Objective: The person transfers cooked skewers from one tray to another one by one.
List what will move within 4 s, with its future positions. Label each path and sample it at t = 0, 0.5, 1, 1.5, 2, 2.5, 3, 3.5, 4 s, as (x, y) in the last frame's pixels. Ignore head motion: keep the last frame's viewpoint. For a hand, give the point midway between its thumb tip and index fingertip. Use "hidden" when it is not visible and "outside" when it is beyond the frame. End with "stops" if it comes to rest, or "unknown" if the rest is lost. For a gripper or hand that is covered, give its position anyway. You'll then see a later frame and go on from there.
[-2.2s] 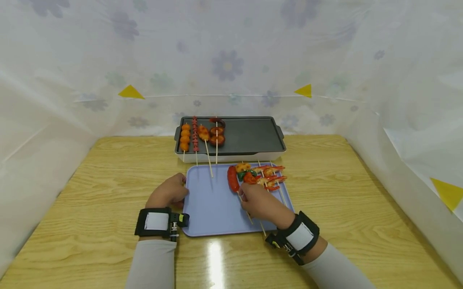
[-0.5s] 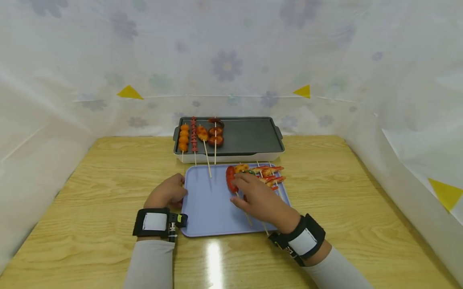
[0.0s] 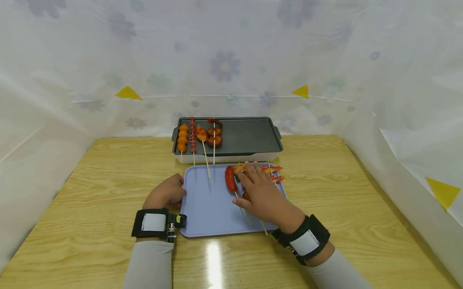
double-stick shrimp skewer: (274, 175) (274, 175) (266, 179) stops
right hand: (238, 186) (276, 168) (282, 175) (283, 181) (285, 189) stops

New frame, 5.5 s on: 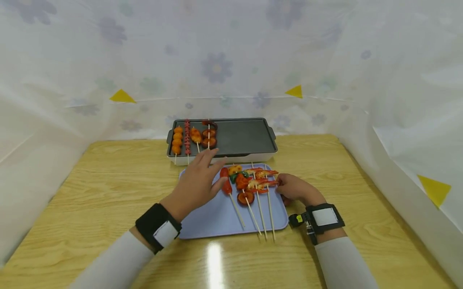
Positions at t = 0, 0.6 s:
left hand: (228, 169) (229, 149)

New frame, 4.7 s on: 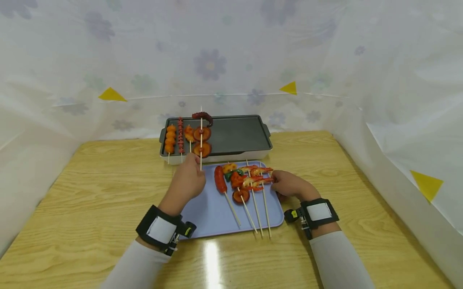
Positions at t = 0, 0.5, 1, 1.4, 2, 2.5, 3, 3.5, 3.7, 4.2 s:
mushroom skewer: (202, 140) (201, 157) (201, 172) (201, 179) (199, 184) (201, 189) stops
left hand: (203, 167) (202, 185) (203, 202) (203, 207) (200, 213) (201, 217) (205, 215) (206, 213) (207, 212) (206, 199)

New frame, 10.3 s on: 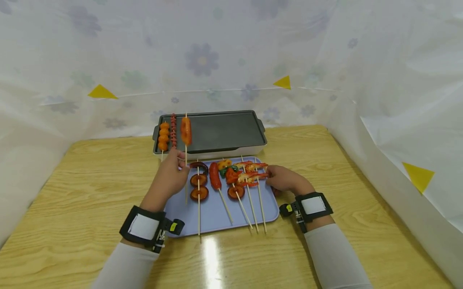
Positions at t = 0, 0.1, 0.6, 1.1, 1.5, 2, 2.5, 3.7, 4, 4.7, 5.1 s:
chicken wing skewer: (187, 136) (187, 138) (187, 147) (186, 164) (184, 175) (182, 180) (184, 183) (188, 183) stops
left hand: (188, 162) (189, 163) (187, 173) (186, 193) (182, 203) (183, 206) (186, 207) (190, 206) (189, 194) (191, 162) (180, 149)

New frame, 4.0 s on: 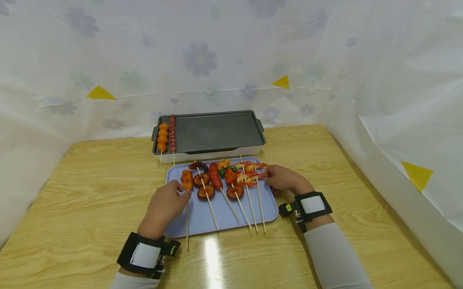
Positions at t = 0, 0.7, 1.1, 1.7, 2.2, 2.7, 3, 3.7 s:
left hand: (188, 195) (190, 163) (178, 150) (168, 150) (170, 151) (175, 157) stops

